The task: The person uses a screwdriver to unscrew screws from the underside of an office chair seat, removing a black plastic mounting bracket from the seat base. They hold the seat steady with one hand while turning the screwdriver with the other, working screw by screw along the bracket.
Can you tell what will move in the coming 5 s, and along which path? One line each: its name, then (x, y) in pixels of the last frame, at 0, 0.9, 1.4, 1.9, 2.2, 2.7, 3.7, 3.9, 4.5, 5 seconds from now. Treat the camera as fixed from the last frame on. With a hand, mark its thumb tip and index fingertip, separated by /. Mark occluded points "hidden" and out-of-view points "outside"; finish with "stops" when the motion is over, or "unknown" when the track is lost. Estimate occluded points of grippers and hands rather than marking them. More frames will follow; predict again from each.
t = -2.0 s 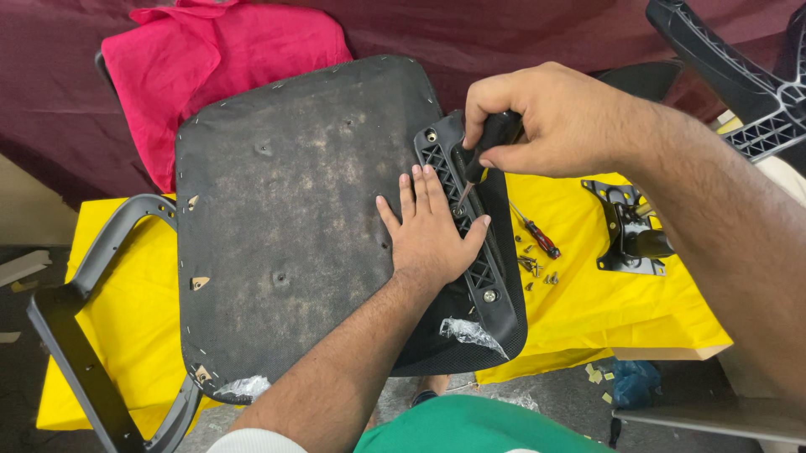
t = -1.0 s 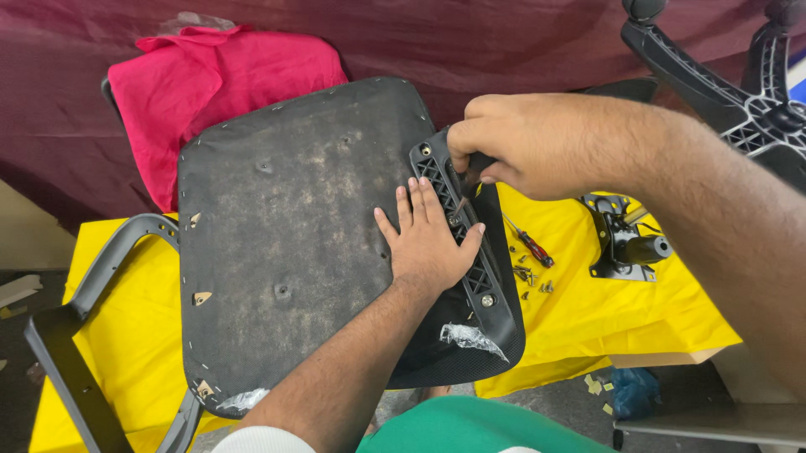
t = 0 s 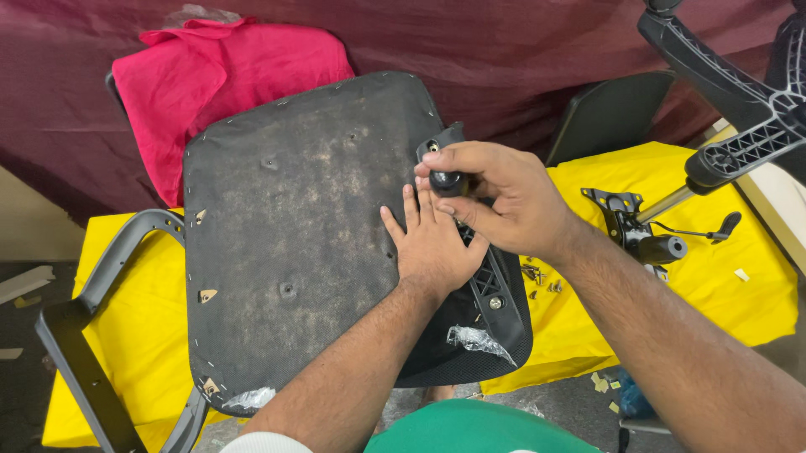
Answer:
black-handled screwdriver: (448, 185) (497, 160) (489, 151) (488, 158) (488, 156) (495, 165) (480, 170) (483, 160) (501, 164) (484, 153)
right hand: (445, 205)/(435, 161) (535, 73)/(523, 87) (556, 69)/(496, 98) (513, 76)/(502, 108) (512, 61)/(494, 98) (530, 82)/(511, 116) (499, 91)/(490, 120) (495, 79)/(484, 97) (546, 98)/(524, 117) (513, 92)/(497, 95)

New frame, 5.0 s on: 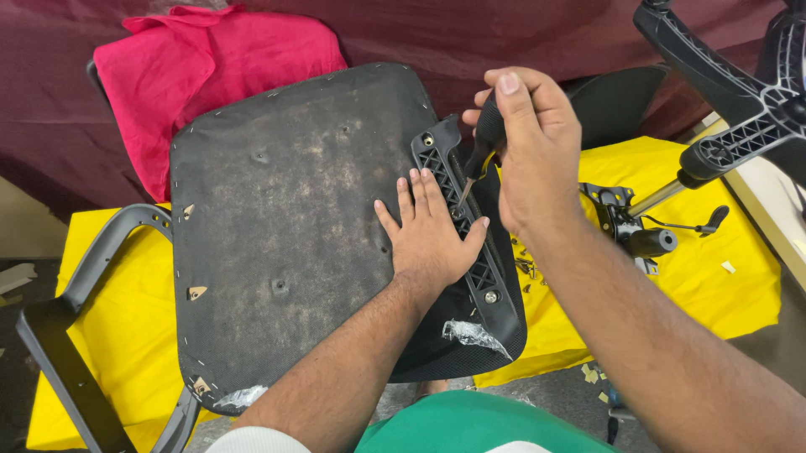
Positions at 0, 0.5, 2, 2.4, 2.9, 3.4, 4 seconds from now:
black-handled screwdriver: (481, 147) (509, 154) (479, 153) (480, 162) (488, 154) (481, 159) (486, 153)
right hand: (512, 84)/(495, 87) (561, 71)/(522, 119) (472, 111)/(479, 104) (474, 121)/(491, 117) (482, 135)/(478, 131) (474, 136)/(507, 125) (485, 167)/(473, 129)

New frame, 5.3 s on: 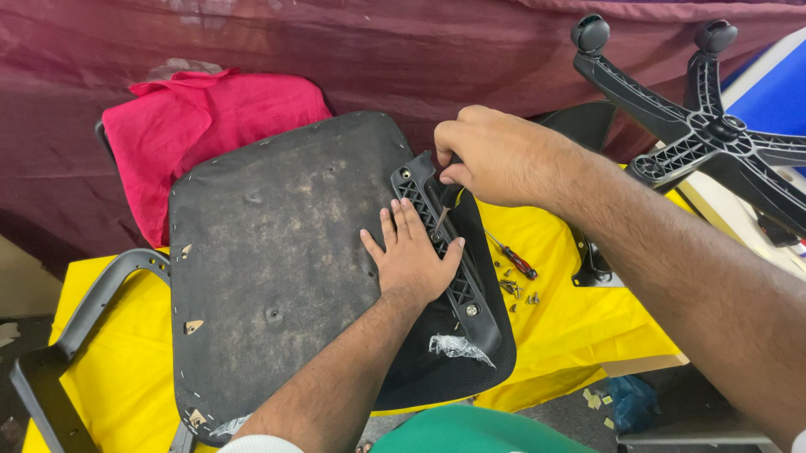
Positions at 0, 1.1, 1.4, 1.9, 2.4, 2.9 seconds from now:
right hand: (442, 181)/(447, 160) (439, 169)/(459, 140) (448, 161)/(471, 149) (463, 164)/(471, 145) (461, 164)/(472, 150) (452, 167)/(473, 144)

